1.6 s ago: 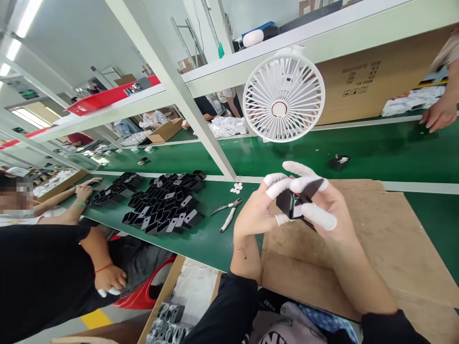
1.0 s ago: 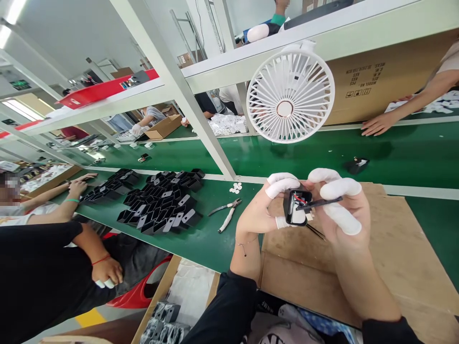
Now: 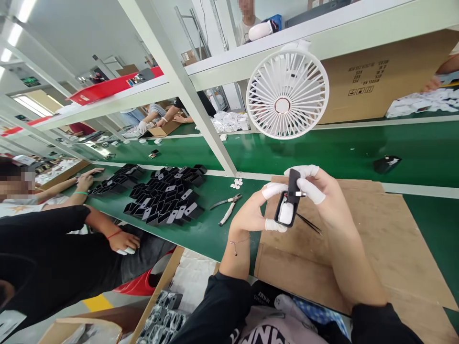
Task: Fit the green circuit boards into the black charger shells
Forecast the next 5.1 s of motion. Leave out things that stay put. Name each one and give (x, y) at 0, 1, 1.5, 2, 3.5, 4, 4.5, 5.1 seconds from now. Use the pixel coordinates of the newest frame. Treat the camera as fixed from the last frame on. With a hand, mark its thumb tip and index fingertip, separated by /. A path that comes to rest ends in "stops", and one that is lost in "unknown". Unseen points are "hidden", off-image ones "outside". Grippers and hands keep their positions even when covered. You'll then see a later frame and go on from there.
black charger shell: (285, 210) (241, 233) (238, 234) (239, 236) (226, 241) (228, 238) (233, 240) (266, 223)
left hand: (288, 236)/(292, 188) (231, 229)/(251, 222) (225, 240)/(234, 226) (234, 240)/(238, 227) (223, 247)/(223, 234) (223, 246)/(223, 235) (229, 242)/(229, 232) (258, 227)/(269, 216)
right hand: (296, 177)/(295, 179) (242, 242)/(239, 230) (241, 243)/(242, 234) (241, 243)/(242, 234) (253, 211)/(247, 212) (251, 210)/(245, 211) (252, 208)/(246, 210) (267, 241)/(256, 204)

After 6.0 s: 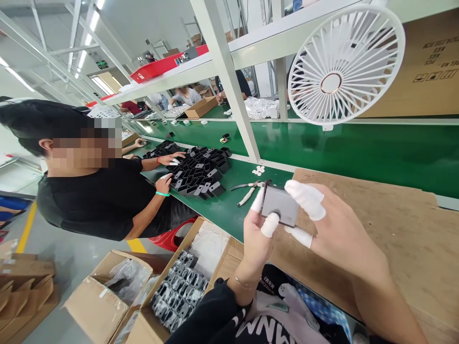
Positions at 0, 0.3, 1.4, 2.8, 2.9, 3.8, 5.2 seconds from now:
black charger shell: (280, 205) (266, 204) (263, 199) (324, 172) (340, 168) (366, 171) hidden
green circuit board with black plug cap: (267, 188) (260, 194) (259, 192) (333, 165) (350, 158) (370, 162) hidden
left hand: (278, 214)/(268, 188) (285, 217)/(260, 183) (279, 207)/(253, 187) (296, 180)/(290, 167) (288, 179)/(286, 170) (287, 181)/(290, 174) (300, 189)/(303, 189)
right hand: (290, 221)/(285, 183) (276, 225)/(275, 180) (270, 193)/(258, 193) (321, 167)/(333, 169) (340, 159)/(354, 160) (323, 172)/(339, 150) (298, 207)/(299, 197)

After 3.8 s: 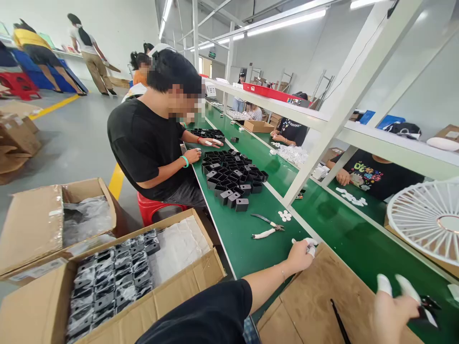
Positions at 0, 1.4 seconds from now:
left hand: (313, 250)/(318, 245) (326, 271)/(326, 271)
right hand: (363, 275)/(388, 264) (315, 289)/(319, 278)

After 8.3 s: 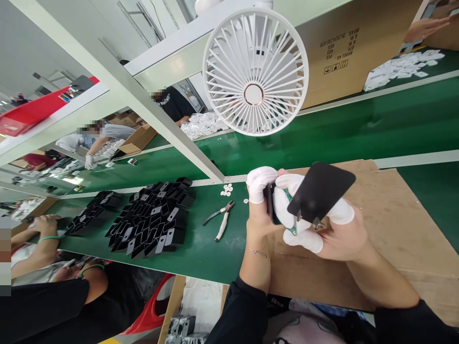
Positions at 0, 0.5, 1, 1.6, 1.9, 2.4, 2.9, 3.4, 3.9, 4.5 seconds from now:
black charger shell: hidden hidden (278, 196) (283, 214) (249, 230) (239, 243) (240, 251) (238, 246) (224, 252) (228, 253)
green circuit board with black plug cap: (298, 204) (294, 200) (289, 187) (290, 197) (259, 216) hidden hidden hidden (214, 250) hidden
right hand: (280, 234)/(288, 218) (282, 224)/(285, 196) (279, 206)/(276, 176) (298, 170)/(288, 160) (258, 221)/(246, 212) (242, 241)/(242, 239) (243, 266)/(239, 255) (255, 229)/(250, 233) stops

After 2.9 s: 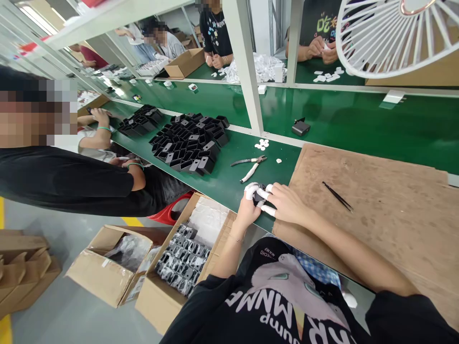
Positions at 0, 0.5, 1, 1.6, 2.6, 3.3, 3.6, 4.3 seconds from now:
black charger shell: (261, 196) (258, 193) (247, 191) (250, 193) (241, 195) (289, 171) (318, 145) (345, 130)
green circuit board with black plug cap: hidden hidden (240, 186) hidden (241, 186) hidden hidden (324, 118)
left hand: (261, 200)/(259, 187) (261, 197)/(258, 186) (248, 198)/(242, 190) (250, 197)/(243, 193) (244, 195)/(235, 193) (277, 167)/(287, 162) (300, 141)/(320, 132) (322, 125)/(337, 116)
right hand: (262, 207)/(260, 198) (283, 184)/(276, 186) (285, 182)/(278, 185) (285, 183)/(278, 185) (284, 183)/(277, 186) (283, 192)/(293, 146) (310, 160)/(343, 95) (334, 146)/(379, 88)

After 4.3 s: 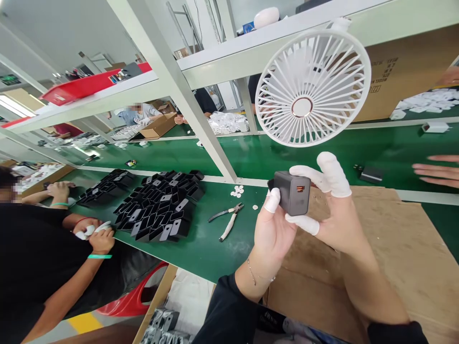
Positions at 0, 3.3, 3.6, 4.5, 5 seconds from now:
black charger shell: (293, 194) (249, 233) stops
left hand: (275, 187)/(285, 178) (254, 241)/(253, 226) stops

